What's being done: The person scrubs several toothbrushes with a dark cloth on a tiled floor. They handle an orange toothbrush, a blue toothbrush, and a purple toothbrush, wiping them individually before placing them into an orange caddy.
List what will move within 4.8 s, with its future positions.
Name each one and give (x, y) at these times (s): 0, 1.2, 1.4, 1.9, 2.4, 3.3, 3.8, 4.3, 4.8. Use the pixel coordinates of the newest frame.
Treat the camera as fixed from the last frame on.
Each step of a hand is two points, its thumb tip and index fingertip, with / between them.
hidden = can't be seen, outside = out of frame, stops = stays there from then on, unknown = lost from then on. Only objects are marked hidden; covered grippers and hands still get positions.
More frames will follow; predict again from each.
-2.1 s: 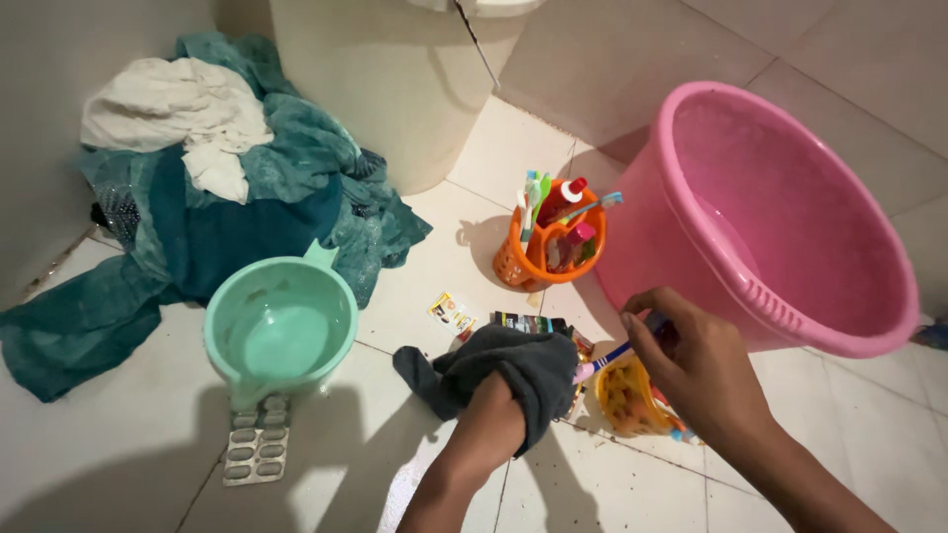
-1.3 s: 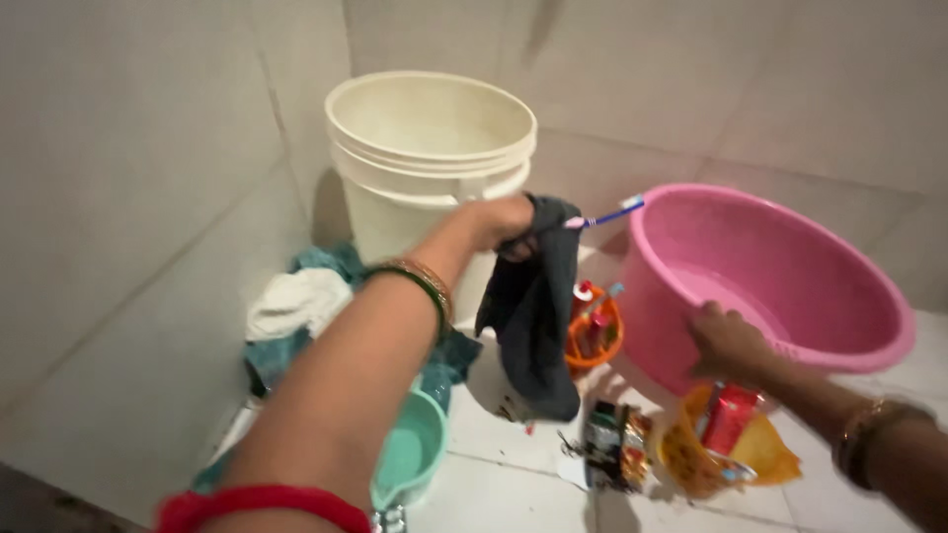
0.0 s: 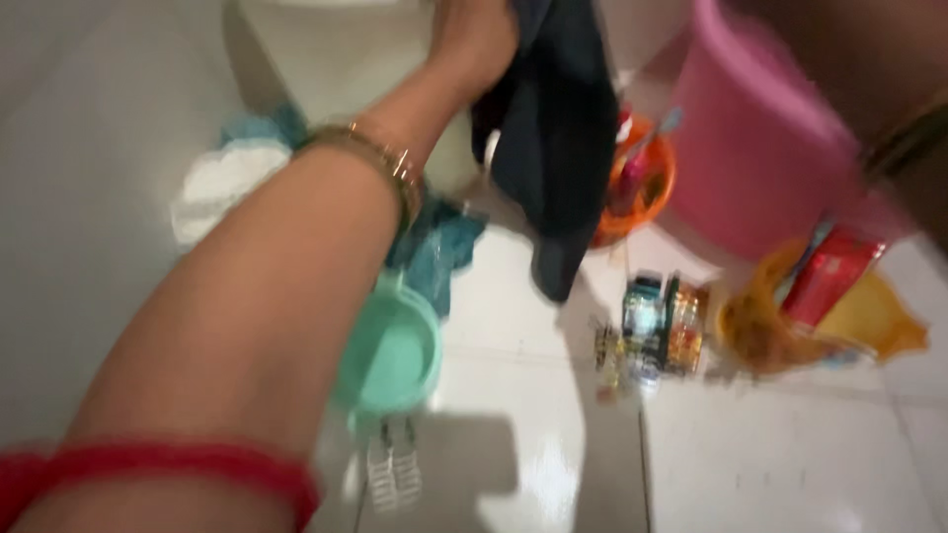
dark grey cloth: (555, 133) (555, 204) (567, 208) (570, 217) (572, 229) (573, 251) (566, 246) (562, 258) (565, 265)
blue and pink toothbrush: hidden (612, 162) (592, 168) (636, 183) (607, 212) (625, 232) (610, 237) (605, 255) (636, 246)
left hand: (496, 34)/(497, 28) (558, 180)/(572, 182) (575, 180)/(584, 180) (578, 213)/(587, 204) (581, 231)/(593, 228) (576, 266)/(586, 246) (584, 241)/(592, 235) (583, 257)/(589, 253) (567, 268)/(576, 263)
right hand: outside/(593, 30) (636, 81)/(633, 102) (593, 124)/(596, 145) (665, 102)/(663, 122) (610, 171)/(603, 184) (659, 168)/(648, 174) (620, 199)/(610, 202) (608, 220)/(606, 214) (683, 180)/(682, 170)

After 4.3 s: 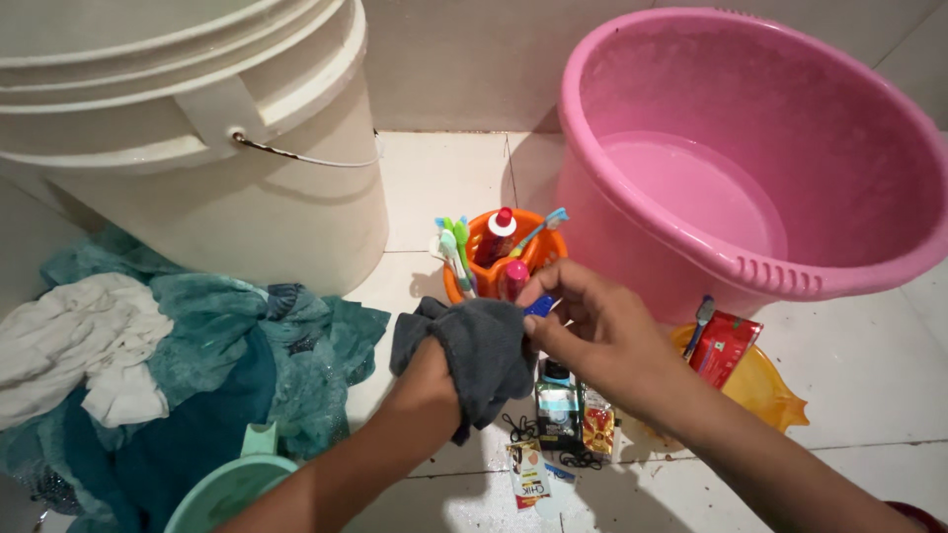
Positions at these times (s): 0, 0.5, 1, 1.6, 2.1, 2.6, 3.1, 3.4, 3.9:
dark grey cloth: (474, 352) (477, 365) (470, 365) (472, 365) (402, 344) (353, 336) (421, 387) (422, 387) (430, 388)
blue and pink toothbrush: (536, 308) (572, 297) (758, 277) (684, 421) stops
left hand: (500, 354)/(510, 339) (480, 373)/(493, 357) (470, 377)/(478, 365) (473, 384)/(479, 377) (409, 358)/(423, 348) (351, 377)/(328, 343) (405, 444)/(413, 427) (411, 457)/(412, 445) (422, 460)/(426, 448)
right hand: (526, 327)/(523, 315) (626, 255)/(624, 241) (821, 204)/(805, 210) (700, 257)/(723, 265) (645, 285)/(663, 291) (543, 396)/(543, 375) (557, 470)/(561, 444) (544, 499)/(538, 451) (560, 506)/(545, 461)

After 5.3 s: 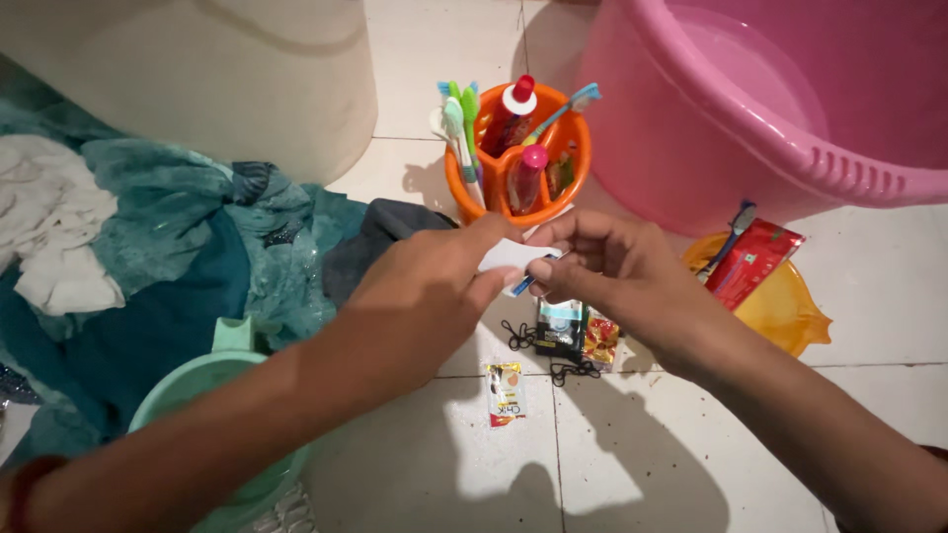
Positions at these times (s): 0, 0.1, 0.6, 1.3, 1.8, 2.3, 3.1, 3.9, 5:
dark grey cloth: (378, 244) (378, 244) (378, 244) (383, 275) (193, 122) (382, 230) (382, 230) (382, 230) (395, 263)
small white and blue razor: (515, 265) (514, 262) (592, 289) hidden hidden (594, 319) (536, 362) stops
black and teal tube: (560, 323) (560, 323) (560, 323) (560, 323) (557, 327) (542, 268) stops
orange and green sachet strip: (601, 335) (601, 335) (601, 335) (601, 335) (601, 335) (607, 278) (577, 301) (535, 279) (520, 312)
left hand: (505, 270)/(492, 239) (501, 261)/(488, 255) (431, 303)/(434, 303) (344, 200)/(345, 193) (33, 4)/outside (321, 177)/(304, 128) (401, 248)/(409, 235) (455, 299)/(457, 260) (363, 267)/(384, 227)
right hand: (544, 267)/(530, 250) (553, 263)/(540, 240) (597, 295)/(587, 269) (600, 338)/(596, 291) (557, 327)/(554, 289) (593, 329)/(604, 250) (593, 329)/(603, 264) (593, 285)/(572, 271) (564, 308)/(572, 315)

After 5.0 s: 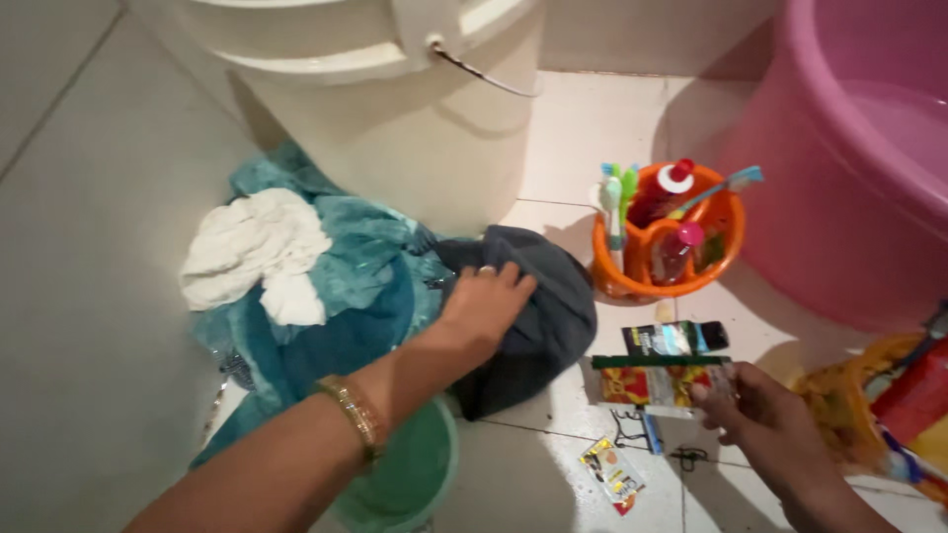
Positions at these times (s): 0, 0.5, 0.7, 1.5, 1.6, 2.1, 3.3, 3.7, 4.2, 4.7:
dark grey cloth: (526, 318) (498, 201) (459, 209) (484, 293) stops
small white and blue razor: (655, 432) (655, 432) (655, 432) hidden hidden hidden (666, 392) (642, 399) (526, 383) hidden
orange and green sachet strip: (661, 383) (668, 395) (670, 405) (638, 379) (638, 378) (632, 360) stops
small translucent blue razor cap: hidden hidden (580, 355) (580, 355) (589, 356) (592, 359) (639, 366) (613, 358) (492, 371) hidden
left hand: (503, 320)/(525, 286) (418, 73)/(431, 63) (387, 56)/(390, 36) (570, 343)/(587, 321) (572, 353)/(592, 336) (576, 357)/(583, 345) (631, 379)/(630, 375) (606, 365)/(611, 357) (481, 413)/(493, 383) (399, 442)/(403, 427)
right hand: (698, 386)/(705, 395) (712, 399)/(709, 408) (718, 404)/(714, 412) (634, 412)/(623, 393) (644, 411)/(640, 402) (658, 434)/(668, 411) (702, 416)/(698, 397) (669, 405)/(672, 421) (533, 406)/(536, 430) (421, 425)/(447, 412)

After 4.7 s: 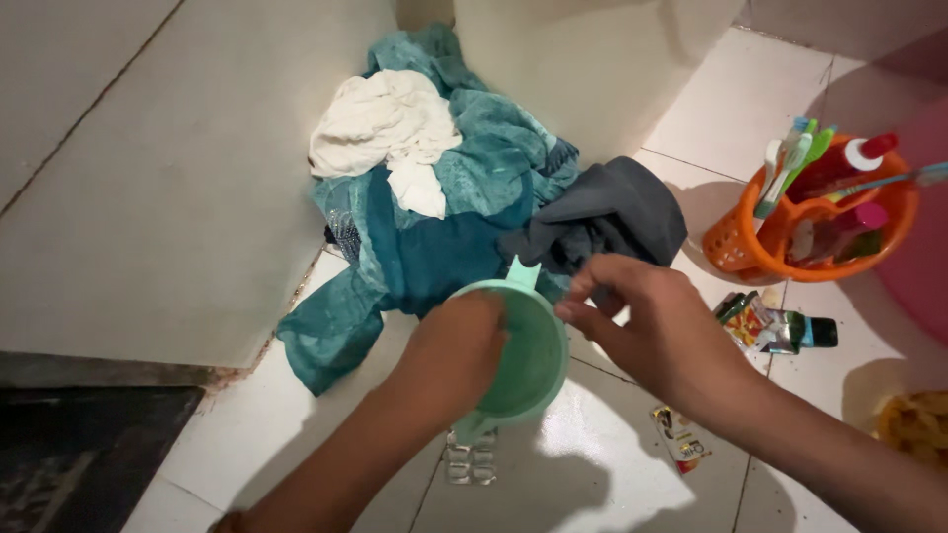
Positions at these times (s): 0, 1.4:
left hand: (497, 335)/(500, 323) (482, 405)/(476, 403)
right hand: (558, 316)/(579, 312) (546, 375)/(518, 356)

